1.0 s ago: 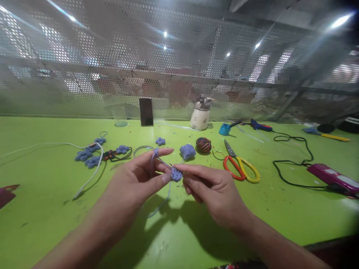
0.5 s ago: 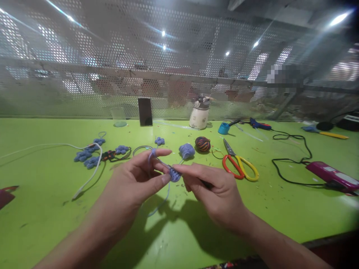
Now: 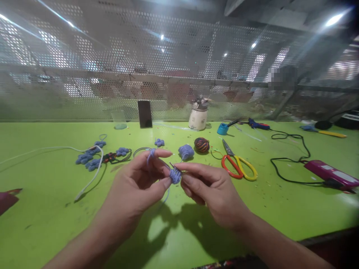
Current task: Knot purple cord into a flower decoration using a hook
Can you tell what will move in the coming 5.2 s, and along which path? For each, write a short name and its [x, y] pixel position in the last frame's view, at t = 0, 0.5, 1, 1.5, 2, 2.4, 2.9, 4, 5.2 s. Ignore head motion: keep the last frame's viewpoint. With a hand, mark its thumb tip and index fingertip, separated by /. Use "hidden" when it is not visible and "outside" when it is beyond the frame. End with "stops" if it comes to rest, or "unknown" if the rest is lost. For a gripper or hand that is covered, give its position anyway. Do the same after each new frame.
left hand: [174, 177]/[170, 156] [176, 176]/[173, 159] [174, 177]/[171, 154] [171, 175]/[171, 151] [174, 172]/[171, 152] [173, 176]/[173, 153] [171, 171]/[170, 153] [171, 178]/[178, 159] [169, 168]/[161, 138]
right hand: [183, 178]/[173, 168] [183, 181]/[175, 171] [184, 185]/[181, 183] [181, 179]/[182, 179] [179, 182]/[180, 180] [186, 183]/[177, 171] [183, 179]/[172, 163] [181, 182]/[170, 172] [188, 180]/[177, 168]

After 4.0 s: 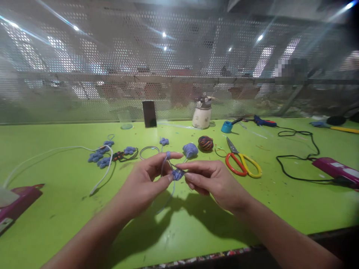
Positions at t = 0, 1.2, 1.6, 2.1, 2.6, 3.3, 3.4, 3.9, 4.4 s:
purple cord flower piece: [178, 175] [179, 168] [184, 168] [181, 168] [176, 173] [178, 175] [178, 176] stops
left hand: [176, 174]/[182, 156] [174, 164]/[167, 137] [182, 171]/[173, 138] [179, 168]/[171, 143] [176, 170]/[177, 148] [179, 172]/[178, 156] [180, 172]/[179, 157] [180, 176]/[180, 163] [181, 174]/[180, 165]
right hand: [186, 177]/[175, 169] [192, 176]/[181, 165] [190, 173]/[182, 161] [192, 175]/[182, 163] [199, 177]/[178, 172] [200, 177]/[181, 174] [201, 177]/[182, 174] [202, 179]/[183, 177] [202, 182]/[184, 178]

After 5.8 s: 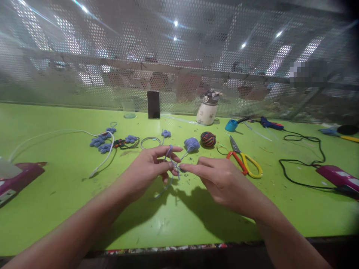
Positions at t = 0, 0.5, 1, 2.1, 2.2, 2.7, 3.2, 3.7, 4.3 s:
purple cord flower piece: [177, 167] [183, 157] [180, 156] [179, 158] [178, 156] [178, 155] [173, 168] stops
dark-handled crochet hook: hidden [192, 159] [189, 162] [190, 166] [191, 164] [190, 162] [185, 172] [182, 169] hidden
left hand: [179, 164]/[183, 151] [183, 161]/[172, 132] [179, 156]/[168, 132] [180, 161]/[174, 138] [177, 158]/[172, 137] [175, 159]/[169, 141] [171, 167]/[174, 156] [172, 167]/[176, 157] [173, 165]/[177, 159]
right hand: [201, 173]/[180, 167] [191, 162]/[182, 151] [184, 161]/[177, 151] [185, 162]/[178, 152] [185, 163]/[178, 152] [185, 162]/[178, 152] [192, 174]/[174, 169] [197, 176]/[177, 169] [194, 176]/[179, 168]

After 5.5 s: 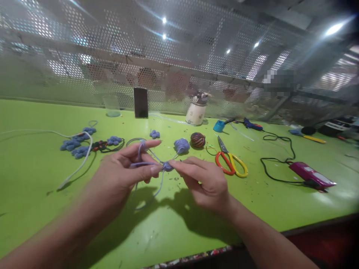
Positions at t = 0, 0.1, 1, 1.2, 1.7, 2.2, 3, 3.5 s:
purple cord flower piece: [167, 166] [166, 167] [163, 174] [166, 173] [172, 169] [173, 168] [167, 172] [168, 175]
left hand: [164, 167]/[159, 143] [162, 166]/[158, 144] [159, 165]/[160, 152] [164, 170]/[167, 163] [163, 171]/[154, 180] [166, 173]/[156, 134] [170, 171]/[159, 137] [171, 176]/[162, 138]
right hand: [185, 174]/[169, 164] [188, 175]/[170, 165] [185, 181]/[165, 173] [183, 178]/[167, 173] [183, 175]/[173, 165] [183, 172]/[174, 154] [176, 178]/[164, 166] [174, 177]/[165, 165]

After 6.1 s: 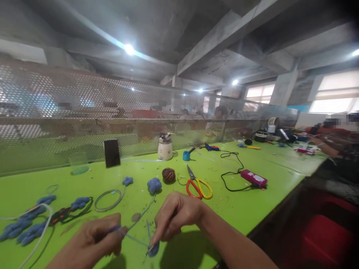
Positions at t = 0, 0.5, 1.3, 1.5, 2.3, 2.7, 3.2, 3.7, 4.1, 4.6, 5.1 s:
purple cord flower piece: [153, 249] [139, 221] [137, 213] [137, 214] [137, 218] [136, 214] [137, 213] [137, 219] [138, 214] [138, 217] [134, 216]
dark-handled crochet hook: [154, 244] [149, 215] [145, 214] [146, 215] [146, 218] [145, 217] [146, 215] [147, 219] [147, 216] [147, 216] [144, 218]
right hand: [166, 241]/[151, 241] [151, 219]/[140, 216] [140, 214]/[135, 208] [141, 215]/[135, 210] [139, 218]/[135, 214] [140, 217]/[134, 210] [140, 214]/[136, 207] [140, 218]/[134, 214] [141, 215]/[136, 211] [141, 215]/[136, 209] [138, 216]/[133, 211]

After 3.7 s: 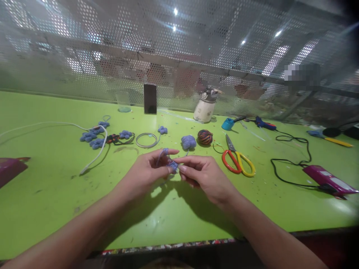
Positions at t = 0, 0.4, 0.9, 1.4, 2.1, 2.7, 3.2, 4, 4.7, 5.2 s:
purple cord flower piece: [173, 167] [175, 163] [176, 166] [171, 163] [175, 162] [175, 162] [174, 161] [180, 157] [176, 156] [178, 161]
dark-handled crochet hook: [183, 170] [185, 168] [185, 169] [181, 169] [186, 163] [194, 161] [194, 162] [192, 161] [189, 162] [188, 165]
left hand: [178, 167]/[180, 154] [174, 162]/[173, 152] [175, 164]/[173, 148] [172, 164]/[179, 151] [174, 160]/[172, 142] [173, 161]/[171, 143] [173, 160]/[170, 146] [174, 158]/[164, 133] [169, 156]/[160, 135] [172, 156]/[168, 139]
right hand: [177, 167]/[170, 161] [180, 166]/[173, 159] [180, 165]/[173, 158] [176, 165]/[170, 158] [183, 166]/[179, 153] [191, 166]/[182, 158] [191, 167]/[183, 160] [189, 163]/[180, 147] [189, 165]/[181, 153] [185, 165]/[175, 153]

